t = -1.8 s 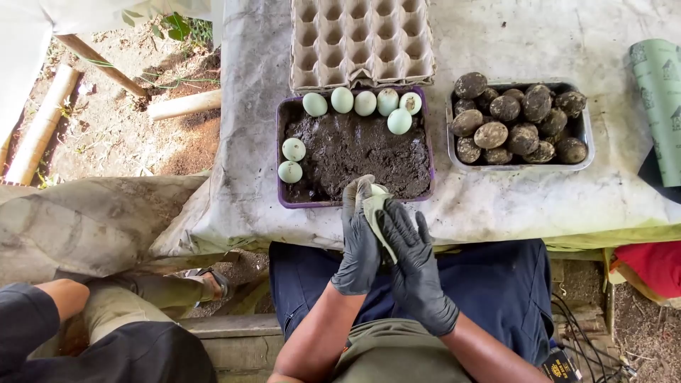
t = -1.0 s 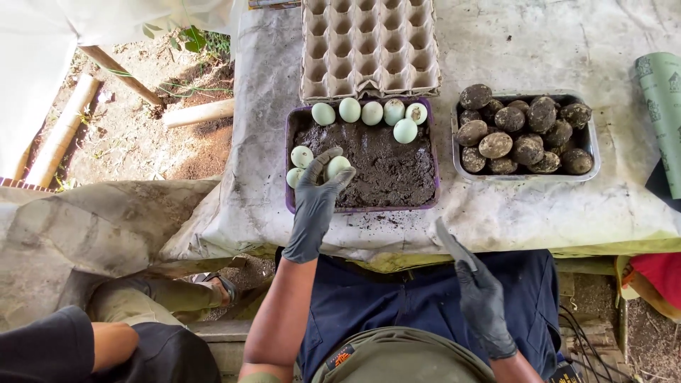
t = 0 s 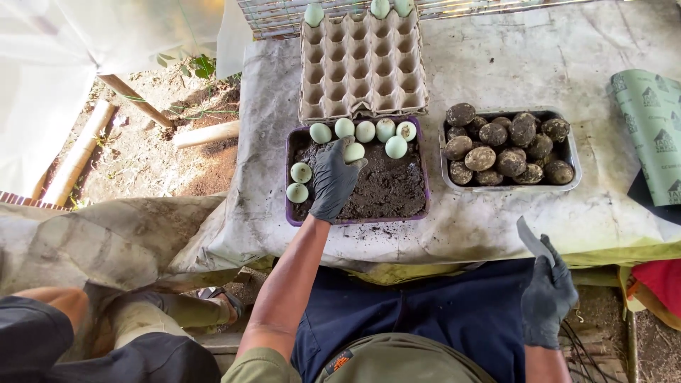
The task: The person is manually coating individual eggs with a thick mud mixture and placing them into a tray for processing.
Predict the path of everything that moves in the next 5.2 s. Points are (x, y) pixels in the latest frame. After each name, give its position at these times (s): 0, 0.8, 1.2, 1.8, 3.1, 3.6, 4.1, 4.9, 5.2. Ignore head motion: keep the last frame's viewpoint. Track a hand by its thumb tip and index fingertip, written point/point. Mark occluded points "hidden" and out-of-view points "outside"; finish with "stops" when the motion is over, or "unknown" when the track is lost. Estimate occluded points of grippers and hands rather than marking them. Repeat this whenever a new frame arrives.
pale green duck egg: (352, 153) (368, 149) (368, 149) (362, 149) (366, 151) stops
small piece of green sandpaper: (533, 242) (527, 243) (511, 246) (499, 242) (452, 201) stops
left hand: (366, 160)/(353, 139) (376, 160)/(369, 134) (378, 159)/(366, 133) (375, 157)/(362, 135) (374, 160)/(366, 136) (379, 158)/(370, 133) (380, 158)/(371, 134) (376, 159)/(368, 138) (372, 158)/(365, 139)
right hand: (541, 257)/(547, 243) (535, 262)/(539, 249) (519, 264)/(522, 253) (507, 258)/(508, 247) (469, 212)/(462, 195) stops

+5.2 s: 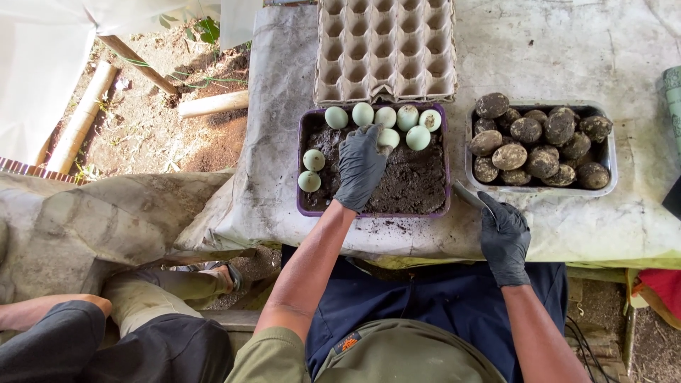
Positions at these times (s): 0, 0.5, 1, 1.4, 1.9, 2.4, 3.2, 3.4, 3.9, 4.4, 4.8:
pale green duck egg: (386, 139) (386, 141) (386, 142) (386, 142) (386, 142) (386, 142) (385, 142) (386, 141) (387, 161) (390, 167) (389, 168)
small piece of green sandpaper: (468, 196) (470, 172) (457, 171) (461, 182) (466, 197) stops
left hand: (389, 147)/(384, 126) (379, 148)/(375, 130) (375, 154)/(369, 135) (366, 171)/(362, 155) (367, 193)/(362, 178) (367, 187)/(361, 173) (389, 155)/(381, 132) (389, 152)/(382, 130) (392, 171)/(388, 151) (393, 176)/(387, 160) (389, 171)/(392, 155)
right hand: (486, 209)/(481, 194) (489, 192)/(489, 174) (466, 189)/(467, 174) (465, 231)/(461, 199) (494, 235)/(490, 208) (592, 272)/(596, 254) (565, 292)/(565, 291) (567, 294)/(566, 297) (566, 294)/(567, 295) stops

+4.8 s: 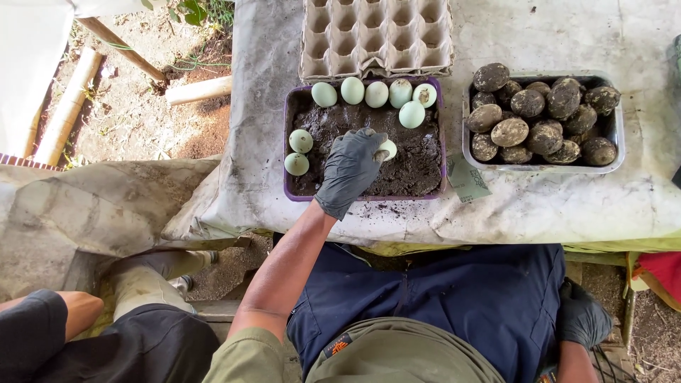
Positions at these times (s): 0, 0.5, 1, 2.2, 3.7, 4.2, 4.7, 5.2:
pale green duck egg: (384, 150) (383, 144) (394, 156) (388, 146) (399, 147) (400, 143) (406, 147) (404, 153)
left hand: (384, 153)/(387, 136) (385, 146)/(379, 140) (399, 165)/(394, 145) (393, 155)/(394, 128) (395, 158)/(401, 134) (399, 154)/(403, 131) (409, 152)/(402, 138) (403, 154)/(398, 145)
right hand: (564, 280)/(567, 280) (564, 278)/(568, 281) (563, 280)/(566, 282) (564, 280)/(567, 282) (468, 202)/(460, 183) (448, 191)/(446, 165) (452, 189)/(450, 161) (449, 189)/(444, 159)

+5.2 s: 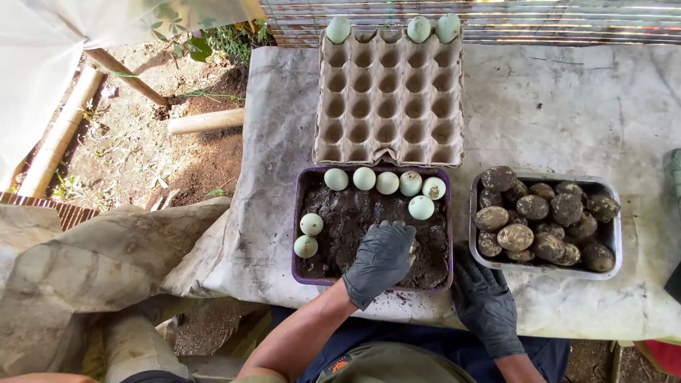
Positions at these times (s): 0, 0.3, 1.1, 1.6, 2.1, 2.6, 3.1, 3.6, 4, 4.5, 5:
pale green duck egg: (411, 249) (406, 248) (402, 243) (413, 247) (396, 254) (391, 256) (393, 242) (385, 239) (397, 239) (388, 239) (393, 254)
left hand: (410, 248)/(405, 240) (400, 253)/(401, 247) (407, 253)/(411, 232) (414, 257)/(420, 238) (397, 264)/(398, 243) (390, 269)/(390, 247) (396, 256)/(397, 230) (387, 251)/(390, 230) (402, 251)/(404, 224) (401, 249)/(408, 235) (400, 262)/(400, 240)

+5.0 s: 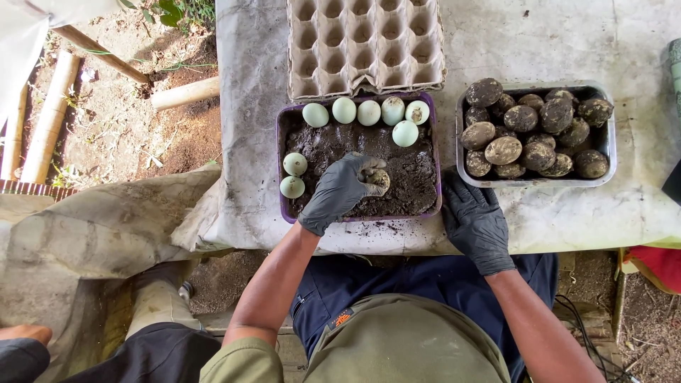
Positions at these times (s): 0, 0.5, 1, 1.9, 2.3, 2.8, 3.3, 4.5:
pale green duck egg: (377, 181) (382, 173) (389, 174) (397, 184) (390, 180) (395, 181) (397, 185) (401, 173)
left hand: (385, 187)/(383, 166) (387, 188)/(390, 160) (389, 179)/(392, 163) (401, 202)/(396, 172) (384, 191)/(396, 162) (386, 191)/(394, 171) (397, 198)/(394, 173) (406, 187)/(407, 161)

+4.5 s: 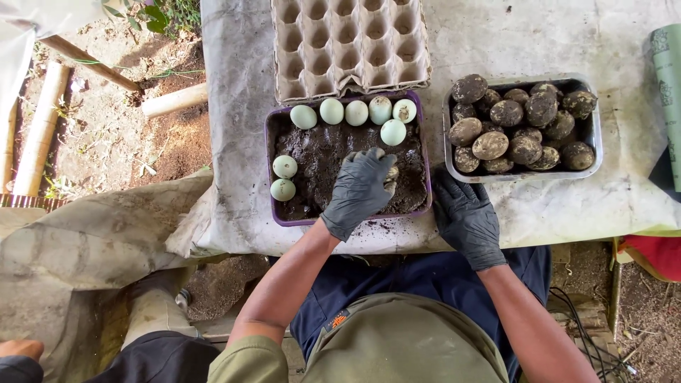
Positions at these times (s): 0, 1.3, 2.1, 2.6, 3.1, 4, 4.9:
pale green duck egg: (389, 172) (366, 176) (381, 169) (380, 185) (374, 180) (361, 171) (374, 177)
left hand: (395, 186)/(394, 160) (374, 185)/(369, 169) (384, 180)/(383, 158) (377, 200)/(385, 167) (385, 194)/(388, 169) (368, 177)/(367, 155) (374, 162)/(382, 157)

